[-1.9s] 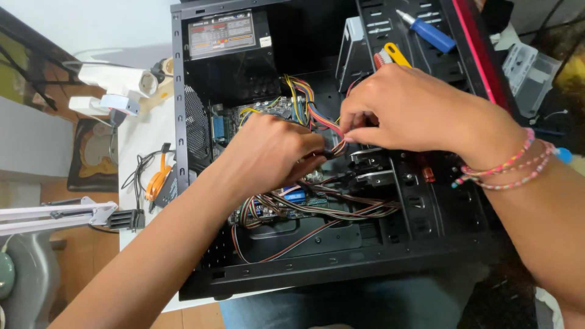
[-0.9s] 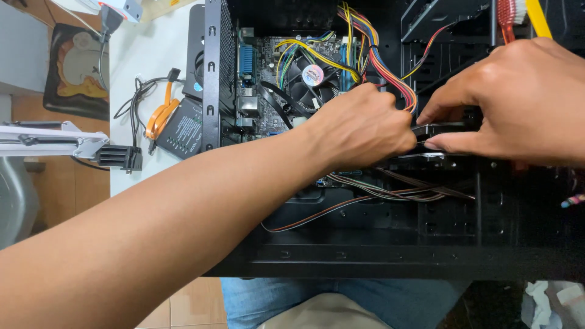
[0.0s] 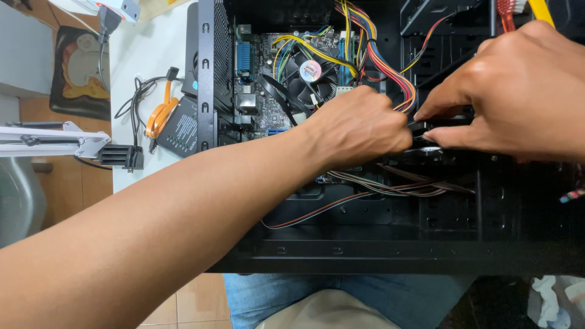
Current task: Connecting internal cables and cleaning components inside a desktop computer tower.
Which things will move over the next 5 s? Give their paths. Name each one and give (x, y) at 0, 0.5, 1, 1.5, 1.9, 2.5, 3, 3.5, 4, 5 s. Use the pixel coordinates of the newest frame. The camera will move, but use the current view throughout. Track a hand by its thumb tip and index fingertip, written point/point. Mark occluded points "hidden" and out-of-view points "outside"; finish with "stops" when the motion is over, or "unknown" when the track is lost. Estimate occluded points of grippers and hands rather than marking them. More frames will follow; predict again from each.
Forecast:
multicolored power cable with black connector: (405, 109) (404, 108) (407, 105) (400, 102) (389, 101) (386, 96) (389, 95) (405, 97) (394, 101) (384, 104)
left hand: (386, 138)/(375, 139) (385, 138)/(376, 137) (389, 134)/(384, 132) (382, 130)/(376, 129) (378, 128)/(372, 129) (375, 134)/(363, 125) (375, 127)/(369, 126) (414, 117)/(388, 109) (323, 86)/(326, 59) (298, 142)/(300, 110)
right hand: (439, 137)/(433, 109) (439, 138)/(431, 113) (436, 139)/(428, 113) (443, 138)/(437, 111) (445, 130)/(441, 102) (452, 128)/(448, 106) (461, 123)/(452, 103) (452, 94)/(451, 88) (425, 108)/(432, 99) (394, 127)/(396, 114)

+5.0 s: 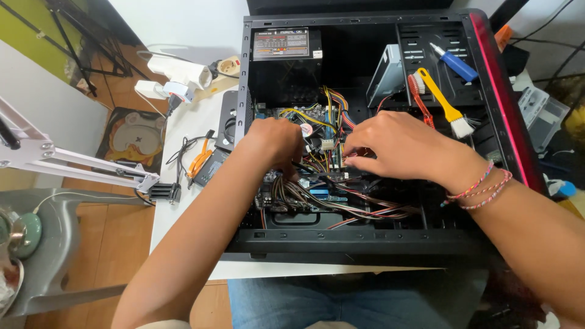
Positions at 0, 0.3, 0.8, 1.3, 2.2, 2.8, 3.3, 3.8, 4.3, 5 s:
orange SATA data cable: (199, 161) (199, 161) (199, 161) (189, 164) (238, 146) (377, 103) (393, 84) (399, 72) (387, 78) (378, 89)
multicolored power cable with black connector: (352, 157) (339, 164) hidden hidden hidden (363, 141) stops
left hand: (292, 183)/(293, 161) (319, 168)/(313, 153) (280, 163)/(278, 153) (172, 172)/(164, 164) (204, 175)/(186, 146) (388, 72)/(391, 51) (395, 67)/(402, 38) (383, 76)/(405, 44) (384, 79)/(398, 51) (375, 88)/(386, 69)
right hand: (350, 164)/(351, 157) (339, 173)/(339, 166) (306, 173)/(318, 167) (204, 172)/(222, 166) (211, 144)/(188, 129) (386, 89)/(395, 81) (430, 58)/(431, 70) (435, 43)/(432, 63) (409, 61)/(413, 72) (403, 73)/(401, 89)

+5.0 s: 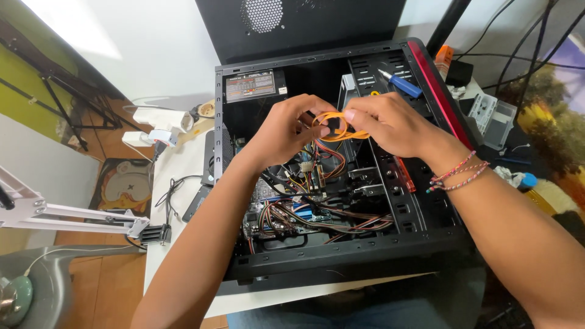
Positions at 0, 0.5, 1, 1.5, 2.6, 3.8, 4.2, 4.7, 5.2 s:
orange SATA data cable: (338, 127) (336, 138) (336, 149) (343, 143) (332, 150) (332, 171) (326, 165) (316, 145) (312, 148)
left hand: (329, 129)/(335, 113) (324, 139)/(321, 124) (317, 147)/(318, 136) (334, 153)/(317, 142) (328, 152)/(312, 132) (348, 159)/(317, 144) (338, 145)/(325, 136) (324, 119)/(311, 115) (319, 112)/(306, 110)
right hand: (349, 115)/(352, 126) (349, 138)/(343, 134) (349, 135)/(350, 133) (357, 126)/(361, 121) (355, 100)/(370, 123) (336, 109)/(340, 133) (336, 112)/(338, 139) (353, 118)/(362, 117) (333, 145)/(326, 119)

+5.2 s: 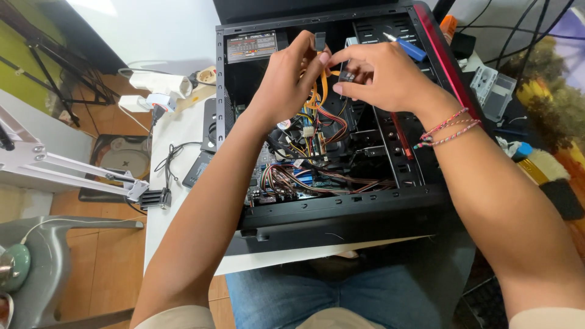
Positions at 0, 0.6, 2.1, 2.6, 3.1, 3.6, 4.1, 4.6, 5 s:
orange SATA data cable: (317, 94) (316, 107) (316, 107) (317, 104) (317, 106) (317, 106) (317, 104) (317, 106) (315, 109)
red toothbrush: (399, 130) (391, 110) (365, 65) (366, 64) (367, 62) (374, 54) (376, 54) (375, 51) (369, 64)
left hand: (326, 54)/(312, 53) (331, 77)/(332, 71) (326, 80)/(326, 72) (325, 78)/(328, 67) (327, 79)/(329, 70) (327, 82)/(334, 62) (329, 80)/(328, 58) (330, 83)/(331, 66) (329, 89)/(331, 70)
right hand: (338, 93)/(332, 67) (379, 101)/(392, 96) (343, 77)/(350, 66) (342, 75)/(347, 64) (345, 73)/(354, 62) (350, 60)/(364, 54) (355, 58)/(366, 54) (351, 53)/(366, 50) (343, 74)/(356, 65)

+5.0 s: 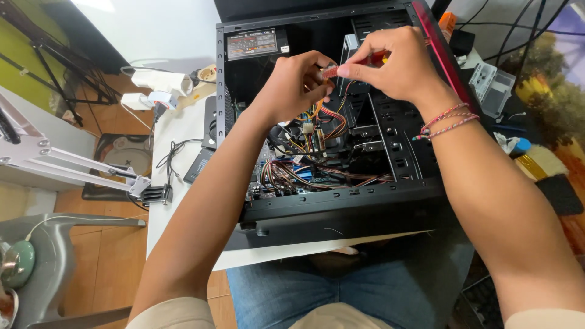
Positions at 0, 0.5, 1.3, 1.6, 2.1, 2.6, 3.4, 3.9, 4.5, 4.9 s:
orange SATA data cable: (315, 108) (315, 107) (318, 105) (317, 105) (318, 102) (315, 98) (316, 108) (314, 105) (316, 97) (316, 95)
red toothbrush: (367, 62) (369, 60) (374, 54) (372, 58) (375, 58) (373, 57) (369, 55) (366, 59) (375, 47) (378, 42)
left hand: (329, 88)/(330, 69) (325, 87)/(329, 66) (327, 87)/(332, 69) (326, 86)/(331, 68) (330, 82)/(336, 61) (327, 77)/(336, 59) (330, 86)/(333, 67) (330, 85)/(331, 65) (330, 80)/(329, 63) (321, 69)/(317, 57)
right hand: (342, 73)/(355, 64) (346, 70)/(358, 63) (350, 61)/(364, 55) (351, 71)/(363, 61) (354, 73)/(365, 61) (352, 71)/(362, 58) (346, 63)/(360, 55) (344, 71)/(359, 61) (356, 55)/(369, 50) (366, 49)/(368, 45)

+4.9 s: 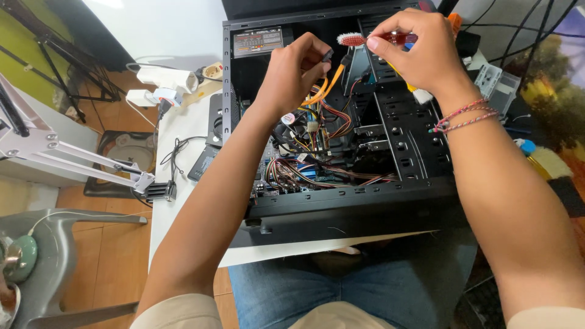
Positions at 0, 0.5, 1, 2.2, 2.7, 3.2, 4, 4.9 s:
orange SATA data cable: (322, 91) (332, 106) (335, 103) (332, 108) (332, 105) (331, 105) (330, 104) (325, 98)
red toothbrush: (386, 38) (379, 43) (374, 49) (373, 55) (380, 43) (375, 49) (376, 46) (381, 46)
left hand: (328, 65)/(324, 54) (328, 60)/(333, 47) (326, 58)/(332, 43) (326, 63)/(333, 48) (324, 63)/(333, 49) (321, 63)/(331, 47) (320, 60)/(328, 46) (329, 65)/(333, 49)
right hand: (374, 46)/(376, 41) (366, 48)/(371, 41) (360, 55)/(365, 49) (356, 61)/(358, 53) (366, 49)/(373, 40) (362, 56)/(365, 46) (362, 50)/(367, 46) (365, 48)/(367, 45)

